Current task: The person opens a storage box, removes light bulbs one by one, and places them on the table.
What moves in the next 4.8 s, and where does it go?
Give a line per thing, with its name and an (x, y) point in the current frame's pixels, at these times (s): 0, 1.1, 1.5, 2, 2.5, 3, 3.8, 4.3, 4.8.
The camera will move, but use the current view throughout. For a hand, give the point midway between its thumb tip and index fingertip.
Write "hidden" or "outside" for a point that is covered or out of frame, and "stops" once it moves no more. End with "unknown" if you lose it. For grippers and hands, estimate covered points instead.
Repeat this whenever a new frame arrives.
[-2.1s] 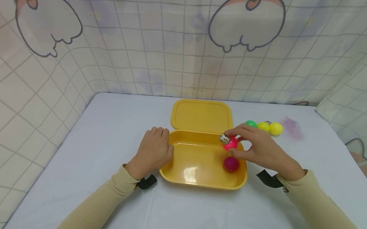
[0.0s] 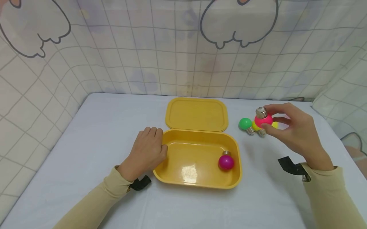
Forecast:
pink light bulb: (263, 119) (284, 117) (287, 121) (289, 124) (285, 129) stops
right hand: (261, 119) (281, 112) (281, 116) (281, 120) (277, 124) (276, 126) (277, 123) (279, 121) (281, 120)

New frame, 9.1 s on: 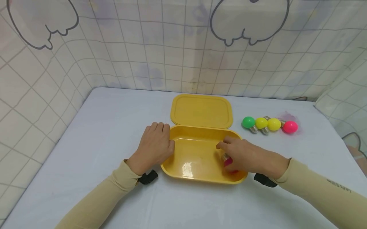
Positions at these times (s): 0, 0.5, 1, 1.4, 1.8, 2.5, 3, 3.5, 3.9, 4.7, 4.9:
purple light bulb: (229, 162) (228, 163) (228, 164) (229, 166) (229, 167) (230, 165) (234, 160) (238, 157) (241, 152) (258, 138) (259, 136)
right hand: (218, 160) (218, 164) (218, 165) (220, 168) (221, 168) (221, 163) (226, 158) (232, 154) (237, 150) (253, 135) (255, 134)

